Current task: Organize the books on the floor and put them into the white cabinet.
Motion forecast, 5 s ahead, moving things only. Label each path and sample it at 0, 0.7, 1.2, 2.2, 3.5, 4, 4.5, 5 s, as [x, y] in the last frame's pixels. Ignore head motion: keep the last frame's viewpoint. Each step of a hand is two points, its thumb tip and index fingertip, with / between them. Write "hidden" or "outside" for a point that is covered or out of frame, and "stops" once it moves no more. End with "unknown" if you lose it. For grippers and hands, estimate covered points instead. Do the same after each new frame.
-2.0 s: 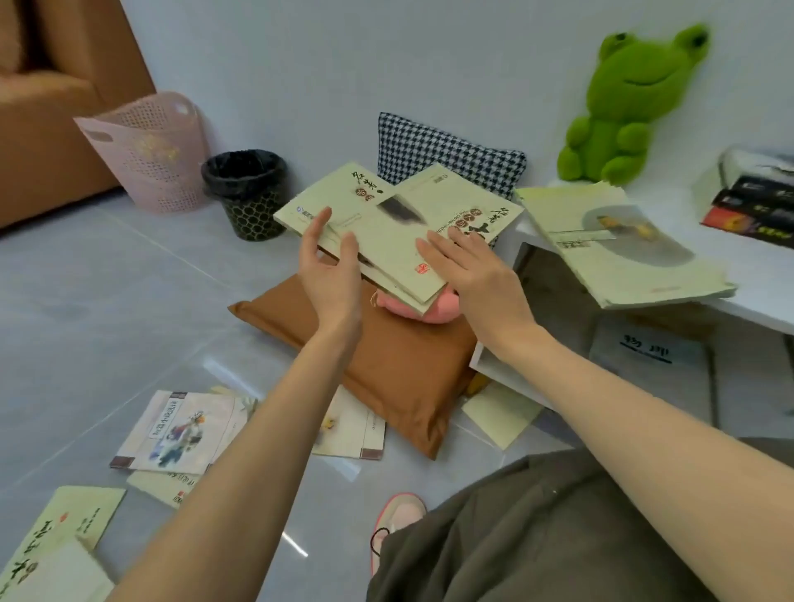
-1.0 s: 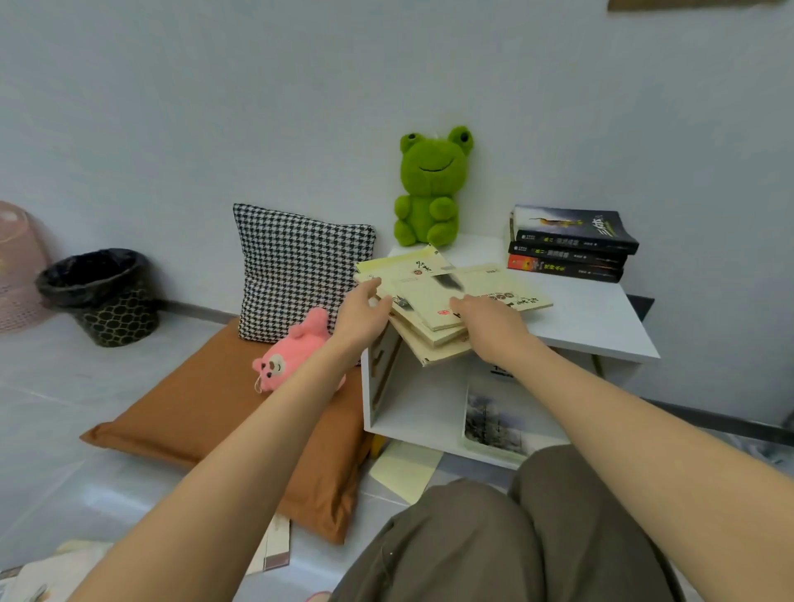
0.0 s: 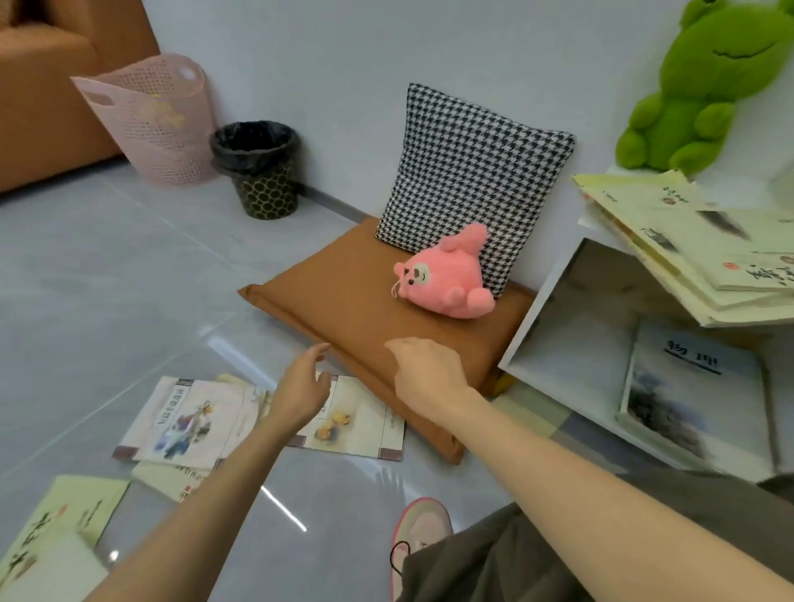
cream book with orange illustration: [350, 420] [342, 413] [344, 414] [339, 421] [494, 181] [653, 223] [680, 231] [650, 217]
left hand: [325, 370]/[325, 342] [317, 460]/[334, 414] [324, 444]/[352, 406] [287, 456]/[327, 415] [481, 160]/[535, 104] [700, 217]/[747, 193] [652, 258]/[708, 218] [555, 236]/[568, 196]
right hand: [410, 365]/[392, 346] [389, 433]/[375, 413] [401, 431]/[385, 414] [387, 444]/[365, 413] [690, 184]/[616, 142] outside outside [690, 239]/[665, 206]

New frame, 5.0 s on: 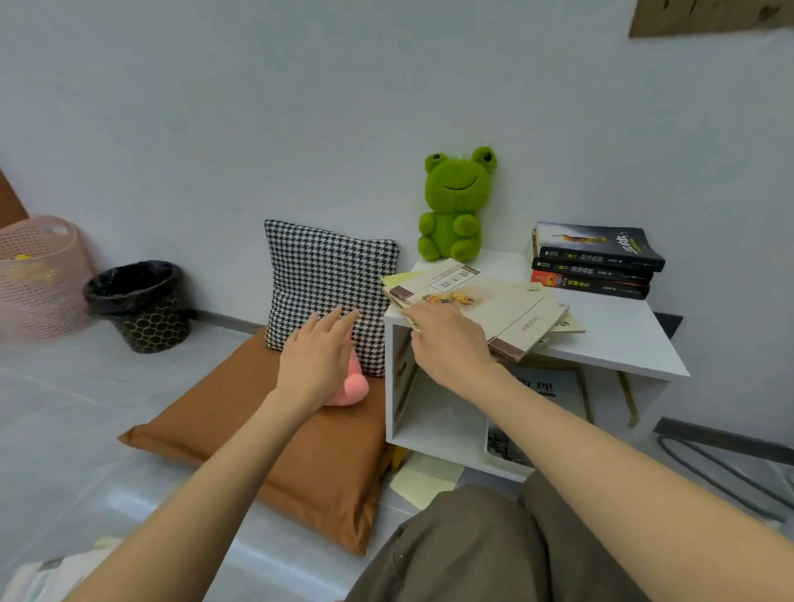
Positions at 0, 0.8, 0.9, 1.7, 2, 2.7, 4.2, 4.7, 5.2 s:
pale pink book with blue illustration: [56, 577] [56, 577] [56, 577] outside [53, 601] outside outside [180, 481] [254, 330]
thick cream paperback: outside outside outside outside outside outside outside [177, 544] [246, 399]
left hand: [347, 337]/[352, 307] [42, 593]/[40, 547] outside/[30, 589] outside outside outside outside [177, 493]/[121, 480] [248, 343]/[199, 315]
right hand: [417, 325]/[404, 305] [153, 514]/[126, 487] [138, 540]/[112, 516] [177, 577]/[149, 560] [190, 577]/[161, 557] outside outside/[208, 573] [239, 487]/[243, 443] [309, 339]/[326, 296]

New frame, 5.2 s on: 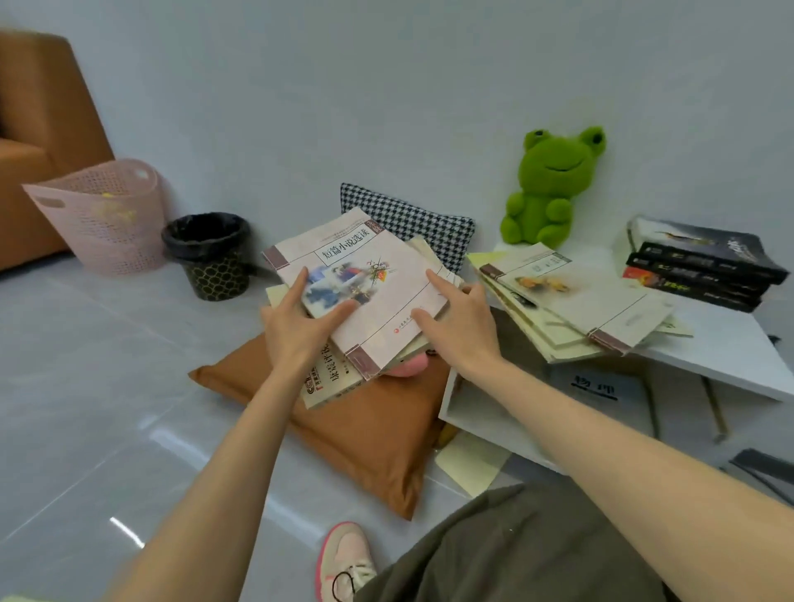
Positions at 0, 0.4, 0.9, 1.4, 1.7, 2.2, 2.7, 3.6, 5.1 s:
pale pink book with blue illustration: [357, 288] [510, 250] [585, 271] [595, 269] [600, 270] [604, 270] [634, 282] stops
thick cream paperback: [345, 354] [489, 306] [576, 312] [586, 311] [593, 311] [618, 312] [611, 296] [639, 313] [514, 329]
left hand: [356, 299]/[303, 267] [488, 252]/[446, 227] [541, 277]/[534, 249] [541, 298]/[549, 275] [528, 304]/[549, 281] [566, 325]/[574, 282] [569, 319]/[552, 276] [583, 331]/[598, 292] [456, 310]/[456, 284]
right hand: [413, 304]/[430, 263] [575, 259]/[586, 239] [637, 304]/[632, 276] [578, 351]/[578, 288] [614, 339]/[602, 291] [671, 323]/[638, 296] [633, 326]/[631, 297] [659, 364]/[657, 319] [537, 355]/[533, 324]

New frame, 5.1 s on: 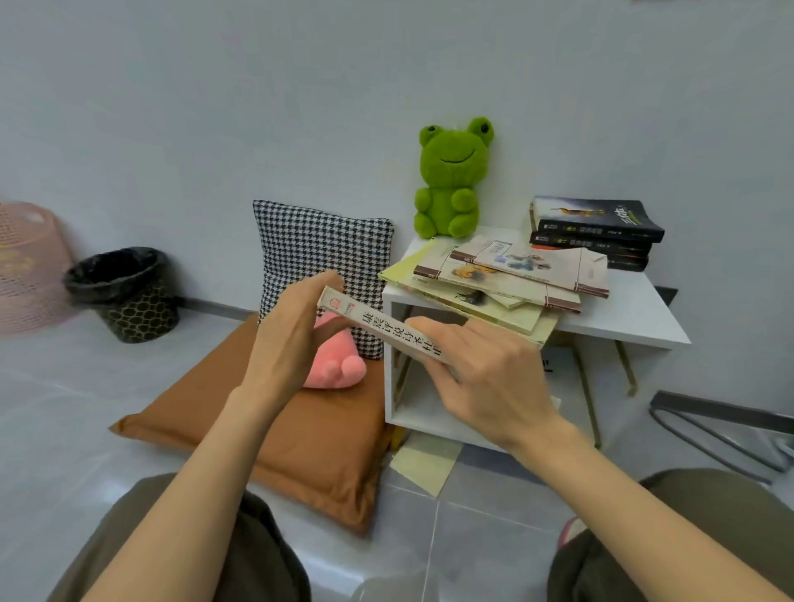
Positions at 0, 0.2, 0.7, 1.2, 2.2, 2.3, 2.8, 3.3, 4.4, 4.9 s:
pale pink book with blue illustration: [531, 263] [531, 263] [531, 263] [531, 263] [531, 263] [531, 263] [531, 263] [531, 263] [515, 255] [495, 266]
thick cream paperback: [385, 326] [383, 353] [423, 402] [448, 377] [409, 344] [409, 345] [428, 344] stops
left hand: [347, 315]/[340, 289] [341, 347]/[356, 322] [382, 381]/[411, 363] [373, 365]/[401, 336] [380, 351]/[394, 326] [382, 348]/[395, 321] [386, 322]/[393, 291] [421, 309]/[433, 270] [443, 289]/[439, 248] [437, 296]/[429, 255]
right hand: [420, 348]/[410, 318] [423, 382]/[419, 362] [435, 412]/[435, 394] [459, 391]/[460, 393] [401, 368]/[406, 343] [407, 366]/[410, 342] [433, 378]/[422, 347] [514, 301]/[501, 277] [548, 279]/[526, 254] [502, 303]/[503, 270]

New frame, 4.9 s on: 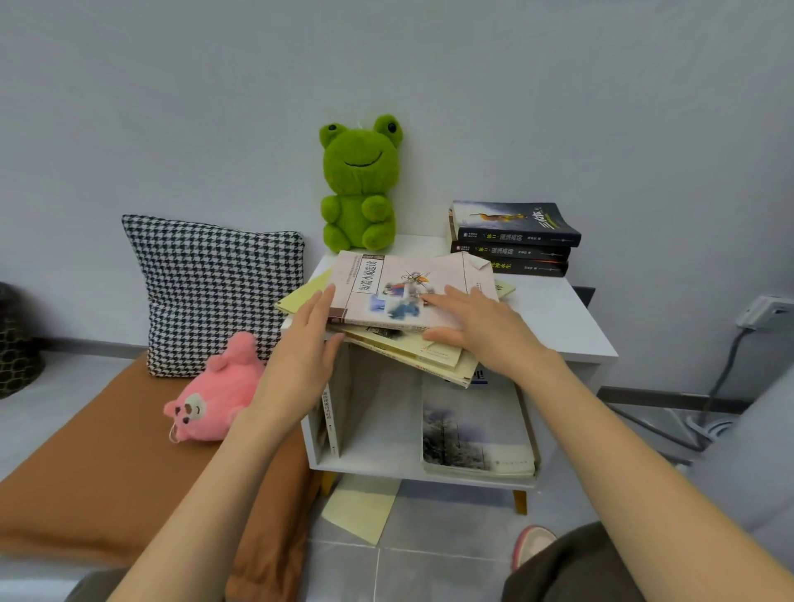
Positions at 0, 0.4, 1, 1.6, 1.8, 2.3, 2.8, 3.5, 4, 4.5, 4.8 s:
cream book with orange illustration: [391, 329] [386, 310] [375, 311] [230, 417] [199, 448] [247, 518] [328, 443] [345, 402] [344, 390] [339, 394] [333, 398]
pale pink book with blue illustration: [409, 290] [414, 281] [386, 288] [266, 364] [241, 406] [283, 492] [353, 436] [365, 402] [356, 393] [349, 394] [343, 395]
left hand: [343, 332]/[330, 282] [342, 321]/[335, 275] [325, 299]/[324, 288] [210, 346]/[204, 328] [198, 340]/[210, 336] [293, 429]/[291, 430] [349, 412]/[349, 414] [347, 394]/[351, 400] [352, 385]/[353, 394] [338, 376]/[333, 408] [334, 381]/[328, 399]
right hand: [422, 333]/[420, 292] [436, 321]/[420, 283] [440, 337]/[421, 314] [294, 487]/[293, 415] [320, 414]/[299, 377] [333, 468]/[342, 450] [389, 413]/[391, 402] [386, 408]/[403, 382] [347, 460]/[361, 421] [341, 443]/[348, 406] [338, 445]/[346, 412]

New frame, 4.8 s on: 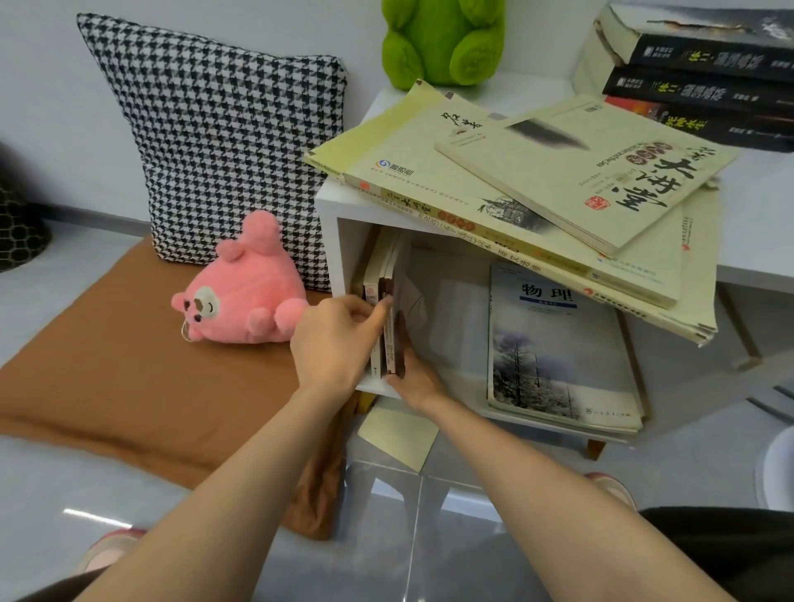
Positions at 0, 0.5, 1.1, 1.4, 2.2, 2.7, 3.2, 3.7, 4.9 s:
pale yellow calligraphy-cover books: [583, 171] [583, 171] [583, 171] [583, 171] [583, 171] [583, 171] [583, 171] [582, 146] [527, 161]
cream book with orange illustration: [388, 317] [388, 320] [387, 325] [386, 325] [390, 334] [469, 486] stops
pale pink book with blue illustration: [398, 310] [399, 312] [399, 317] [396, 316] [399, 319] [442, 376] stops
left hand: [392, 292]/[380, 315] [379, 295]/[381, 255] [392, 296]/[379, 267] [386, 295]/[385, 264] [372, 332]/[391, 268] [339, 302]/[354, 229] [435, 271]/[471, 182] [462, 261]/[486, 163] [474, 239]/[478, 159]
right hand: [383, 367]/[394, 327] [386, 380]/[400, 312] [376, 383]/[397, 311] [381, 373]/[405, 313] [414, 370]/[409, 332] [467, 376]/[444, 337] [627, 226]/[580, 189] [651, 204]/[619, 199] [573, 249]/[574, 189]

